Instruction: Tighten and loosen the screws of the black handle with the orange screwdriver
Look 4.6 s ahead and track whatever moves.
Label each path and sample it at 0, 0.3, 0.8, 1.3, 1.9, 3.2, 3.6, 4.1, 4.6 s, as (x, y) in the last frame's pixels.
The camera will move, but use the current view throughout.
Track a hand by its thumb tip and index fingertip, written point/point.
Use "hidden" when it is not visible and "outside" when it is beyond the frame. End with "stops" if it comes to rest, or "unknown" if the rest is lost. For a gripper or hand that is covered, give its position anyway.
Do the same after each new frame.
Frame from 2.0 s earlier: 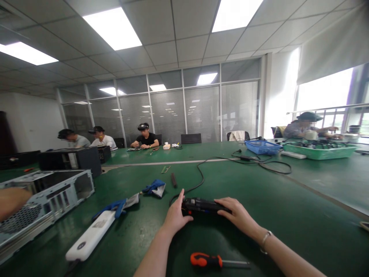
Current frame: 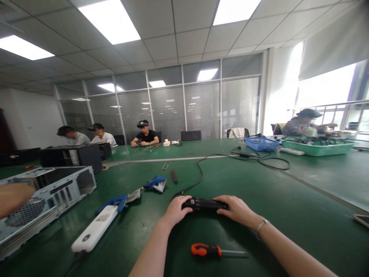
orange and black screwdriver: (214, 251) (214, 251) (214, 251) (214, 251) (210, 250) (202, 199) (197, 190) stops
left hand: (192, 210)/(193, 198) (193, 215)/(194, 202) (194, 211)/(196, 203) (194, 212)/(196, 203) (195, 216)/(195, 202) (194, 213)/(195, 201) (192, 212)/(195, 201) (196, 212)/(197, 203) (199, 217)/(198, 206)
right hand: (219, 211)/(214, 200) (220, 213)/(215, 203) (226, 207)/(221, 203) (226, 208)/(221, 203) (208, 257)/(199, 238) (203, 200)/(198, 186) (199, 192)/(194, 178) (198, 194)/(196, 178) (198, 195)/(196, 180)

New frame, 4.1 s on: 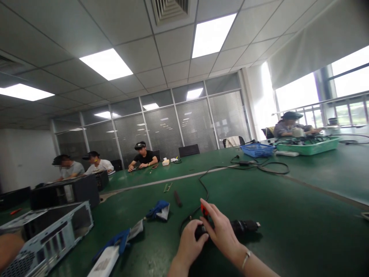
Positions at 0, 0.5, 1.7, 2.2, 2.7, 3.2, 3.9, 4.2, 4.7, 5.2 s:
black corded electric driver handle: (225, 229) (228, 231) (231, 235) stops
orange and black screwdriver: (205, 213) (203, 215) (207, 215) (209, 214) (208, 214) (209, 216) (211, 212) (211, 215) stops
left hand: (208, 240)/(207, 229) (212, 247)/(208, 232) (216, 247)/(211, 235) (217, 249)/(210, 234) (215, 242)/(211, 235) (216, 243)/(211, 235) (216, 248)/(210, 234) (217, 254)/(210, 234) stops
right hand: (206, 218)/(201, 200) (206, 220)/(201, 203) (210, 222)/(207, 202) (211, 219)/(206, 201) (210, 222)/(206, 202) (211, 223)/(207, 204) (213, 219)/(208, 200) (212, 221)/(207, 202) (211, 225)/(206, 204) (212, 222)/(209, 202)

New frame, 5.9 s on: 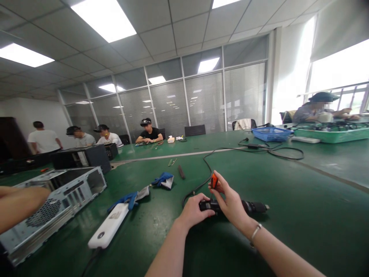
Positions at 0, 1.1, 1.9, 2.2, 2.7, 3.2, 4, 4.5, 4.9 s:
left hand: (215, 216)/(210, 202) (216, 217)/(211, 203) (216, 218)/(211, 196) (217, 218)/(211, 196) (217, 218)/(212, 198) (217, 217)/(213, 199) (209, 223)/(210, 204) stops

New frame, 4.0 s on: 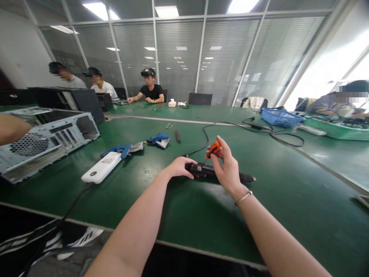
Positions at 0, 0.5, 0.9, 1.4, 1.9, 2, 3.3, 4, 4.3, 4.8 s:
orange and black screwdriver: (213, 151) (213, 151) (212, 150) (204, 150) (193, 151) (196, 150) (192, 147) stops
right hand: (212, 155)/(218, 137) (211, 155)/(215, 138) (210, 155)/(214, 137) (203, 154)/(209, 137) (194, 156)/(194, 139) (195, 155)/(195, 138) (192, 153)/(191, 135) stops

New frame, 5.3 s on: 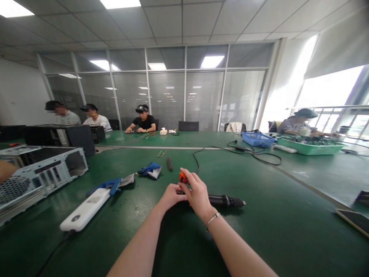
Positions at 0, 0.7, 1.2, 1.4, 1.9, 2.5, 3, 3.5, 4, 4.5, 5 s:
orange and black screwdriver: (183, 179) (181, 178) (181, 179) (181, 178) (179, 179) (202, 169) (196, 172) stops
right hand: (182, 183)/(180, 168) (184, 183)/(180, 167) (184, 183)/(180, 168) (183, 184)/(181, 167) (183, 184)/(179, 168) (201, 172)/(204, 158) (195, 176)/(196, 162) stops

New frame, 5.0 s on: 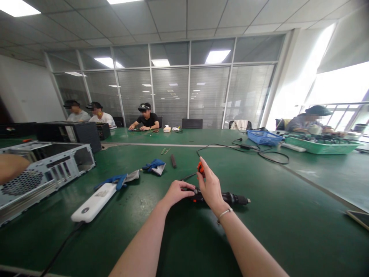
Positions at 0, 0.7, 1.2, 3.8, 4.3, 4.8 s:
black corded electric driver handle: (214, 197) (214, 197) (212, 197) hidden hidden (314, 194)
orange and black screwdriver: (200, 171) (198, 172) (201, 169) (201, 243) stops

